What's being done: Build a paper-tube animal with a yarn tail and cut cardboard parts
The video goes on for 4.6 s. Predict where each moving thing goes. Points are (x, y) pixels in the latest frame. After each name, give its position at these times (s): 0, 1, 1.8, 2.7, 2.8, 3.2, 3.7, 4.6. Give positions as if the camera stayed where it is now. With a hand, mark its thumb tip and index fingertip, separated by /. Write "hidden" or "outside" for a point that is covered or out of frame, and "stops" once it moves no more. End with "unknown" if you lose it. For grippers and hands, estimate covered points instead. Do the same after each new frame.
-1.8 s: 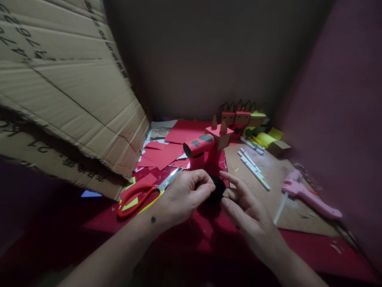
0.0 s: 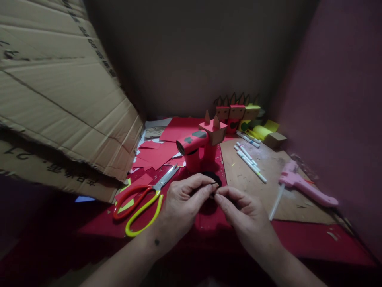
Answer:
bundle of black yarn strands: (215, 192) (219, 198) (220, 204) (215, 206) (215, 206) (218, 212) (219, 228) (227, 223)
left hand: (214, 187)/(219, 190) (214, 195)/(216, 203) (207, 187)/(209, 191) (207, 199)/(209, 206) (205, 200)/(206, 208) (206, 200)/(208, 210) (213, 204)/(213, 209) (199, 196)/(205, 202)
right hand: (216, 195)/(209, 200) (219, 185)/(219, 188) (216, 189)/(211, 187) (213, 213)/(204, 189) (208, 212)/(199, 209) (214, 218)/(210, 220) (213, 208)/(203, 213) (222, 205)/(220, 213)

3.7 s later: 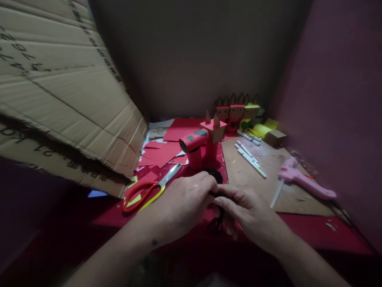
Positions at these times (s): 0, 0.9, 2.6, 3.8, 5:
red and yellow scissors: (156, 189) (156, 189) (185, 248) (154, 193) hidden
bundle of black yarn strands: (218, 215) (227, 212) (232, 217) (240, 212) (258, 191)
left hand: (213, 194)/(214, 199) (201, 189)/(206, 193) (176, 260)/(189, 249) (158, 195)/(154, 195) unknown
right hand: (213, 198)/(205, 203) (221, 195)/(220, 204) (229, 204)/(227, 212) (242, 197)/(239, 205) (274, 173)/(268, 173)

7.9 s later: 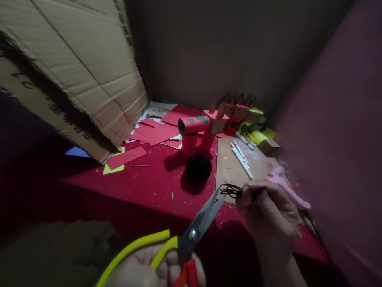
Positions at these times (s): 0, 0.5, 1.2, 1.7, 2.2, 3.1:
red and yellow scissors: (180, 253) (181, 251) (189, 248) (188, 235) (186, 237) (133, 164)
bundle of black yarn strands: (238, 192) (240, 193) (242, 203) (236, 199) (238, 204) (242, 187)
left hand: outside/(198, 280) outside/(197, 275) outside/(208, 276) (177, 264)/(205, 250) (172, 268)/(201, 258) (135, 169)/(133, 164)
right hand: (259, 193)/(254, 187) (261, 194)/(256, 188) (262, 204)/(256, 201) (256, 211)/(254, 212) (272, 233)/(262, 239) (250, 178)/(241, 173)

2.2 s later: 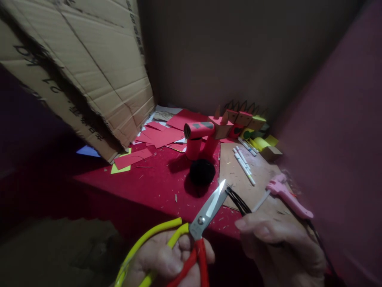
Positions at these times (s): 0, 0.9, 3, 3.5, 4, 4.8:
red and yellow scissors: (190, 238) (139, 164) (142, 157) stops
bundle of black yarn strands: (242, 206) (245, 191) hidden (225, 184) (230, 187) (219, 159)
left hand: (178, 266)/(206, 258) (142, 169)/(140, 165) (175, 79)/(172, 76) (224, 161)/(227, 161) (228, 179)/(236, 180) (218, 151)/(221, 154)
right hand: (275, 236)/(265, 240) (254, 183)/(245, 178) unknown

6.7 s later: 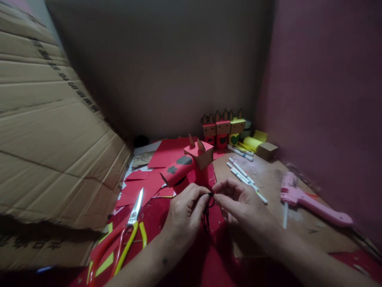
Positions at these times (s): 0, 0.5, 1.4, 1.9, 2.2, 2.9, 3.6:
bundle of black yarn strands: (207, 210) (208, 211) (210, 217) (208, 220) (206, 219) (206, 224) (207, 224)
left hand: (208, 196)/(213, 199) (209, 199)/(214, 201) (216, 200)/(218, 200) (215, 201)/(213, 210) (214, 203)/(211, 212) (214, 212)/(214, 212) (216, 210)/(215, 217)
right hand: (213, 195)/(215, 194) (213, 195)/(212, 200) (213, 200)/(212, 204) (215, 201)/(212, 205) (215, 203)/(212, 206) (218, 208)/(213, 209) (215, 205)/(214, 210)

